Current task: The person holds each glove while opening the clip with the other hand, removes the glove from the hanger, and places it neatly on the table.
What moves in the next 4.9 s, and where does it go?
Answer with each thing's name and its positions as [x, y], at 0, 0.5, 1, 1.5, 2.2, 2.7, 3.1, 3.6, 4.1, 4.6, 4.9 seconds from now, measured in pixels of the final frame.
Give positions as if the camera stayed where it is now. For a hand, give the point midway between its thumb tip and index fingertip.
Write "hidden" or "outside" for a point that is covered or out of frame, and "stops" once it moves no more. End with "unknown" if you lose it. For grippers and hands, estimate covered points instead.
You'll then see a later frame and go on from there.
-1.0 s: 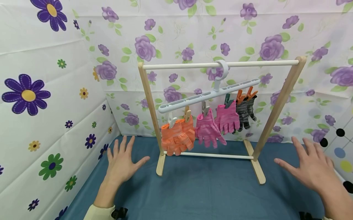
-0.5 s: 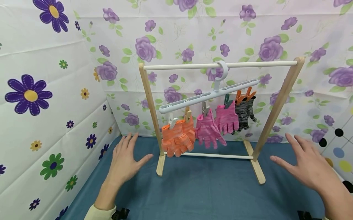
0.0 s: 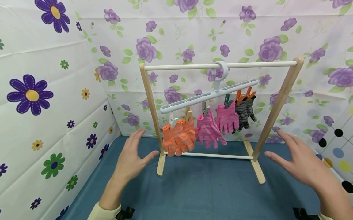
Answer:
orange knit glove: [175, 140] [175, 140] [176, 139] [177, 138] [180, 144] [180, 147] [180, 147] [178, 149] [176, 150] [172, 151] [165, 152]
left hand: [150, 139] [164, 136] [169, 132] [169, 132] [170, 132] [171, 134] [171, 135] [170, 136] [168, 137] [164, 140] [158, 142]
right hand: [266, 140] [253, 136] [233, 133] [204, 132] [178, 122] [171, 118] stops

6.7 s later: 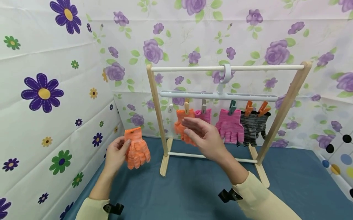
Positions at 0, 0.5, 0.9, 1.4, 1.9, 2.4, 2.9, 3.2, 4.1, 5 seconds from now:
orange knit glove: [136, 149] [126, 147] [125, 146] [126, 148] [131, 150] [133, 152] [135, 153] [131, 156] stops
left hand: [130, 138] [123, 134] [124, 131] [128, 135] [130, 138] [132, 141] [133, 142] [132, 140] [134, 127] [164, 134]
right hand: [182, 125] [191, 136] [199, 144] [210, 153] [214, 158] [214, 160] [214, 159] [214, 156] [211, 143] [204, 130]

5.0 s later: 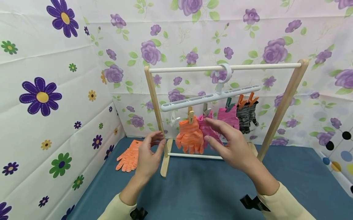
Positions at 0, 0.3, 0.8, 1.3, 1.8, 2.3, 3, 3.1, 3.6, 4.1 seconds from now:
orange knit glove: [190, 136] [190, 136] [191, 136] [194, 143] [195, 144] [193, 146] [192, 146] [192, 146] [190, 148] [182, 150]
left hand: [163, 135] [175, 134] [187, 128] [188, 131] [189, 133] [187, 135] [186, 134] [186, 134] [185, 136] [178, 139]
right hand: [203, 130] [200, 125] [194, 120] [191, 116] stops

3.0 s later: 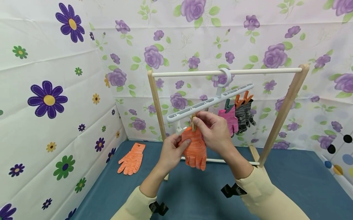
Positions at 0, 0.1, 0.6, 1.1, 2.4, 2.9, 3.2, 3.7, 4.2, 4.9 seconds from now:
orange knit glove: [195, 149] [195, 149] [193, 150] [185, 152] [171, 151] [164, 149] [159, 148] [151, 147] [148, 149] [151, 153]
left hand: [188, 136] [188, 136] [187, 138] [180, 141] [166, 141] [158, 141] [153, 139] [145, 137] [143, 137] [149, 139]
right hand: [190, 117] [190, 118] [191, 117] [191, 118] [193, 118] [197, 124] [201, 127] [208, 133] [214, 140] [221, 146]

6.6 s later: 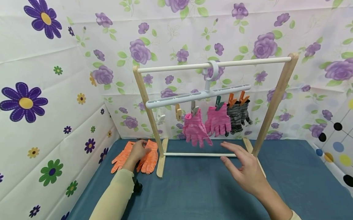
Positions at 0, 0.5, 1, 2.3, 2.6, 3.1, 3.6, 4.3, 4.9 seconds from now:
orange knit glove: [149, 157] [140, 159] stops
left hand: [149, 145] [147, 145] [143, 139] [149, 134] [159, 136] [174, 131] [180, 125] [189, 123] [190, 127]
right hand: [219, 149] [218, 149] [218, 146] [216, 136] [215, 134] [212, 129] [208, 124] [200, 114] [194, 108]

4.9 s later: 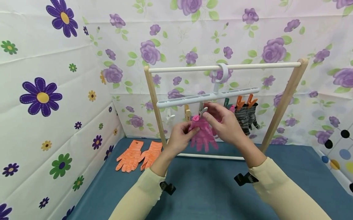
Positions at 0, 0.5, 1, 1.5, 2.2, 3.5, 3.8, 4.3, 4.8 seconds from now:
pink knit glove: [204, 134] [204, 136] [203, 137] [203, 137] [201, 138] [191, 144] [188, 146] [180, 148] [171, 150]
left hand: [197, 127] [197, 130] [197, 130] [197, 130] [197, 131] [186, 139] [183, 141] [175, 142] [166, 144]

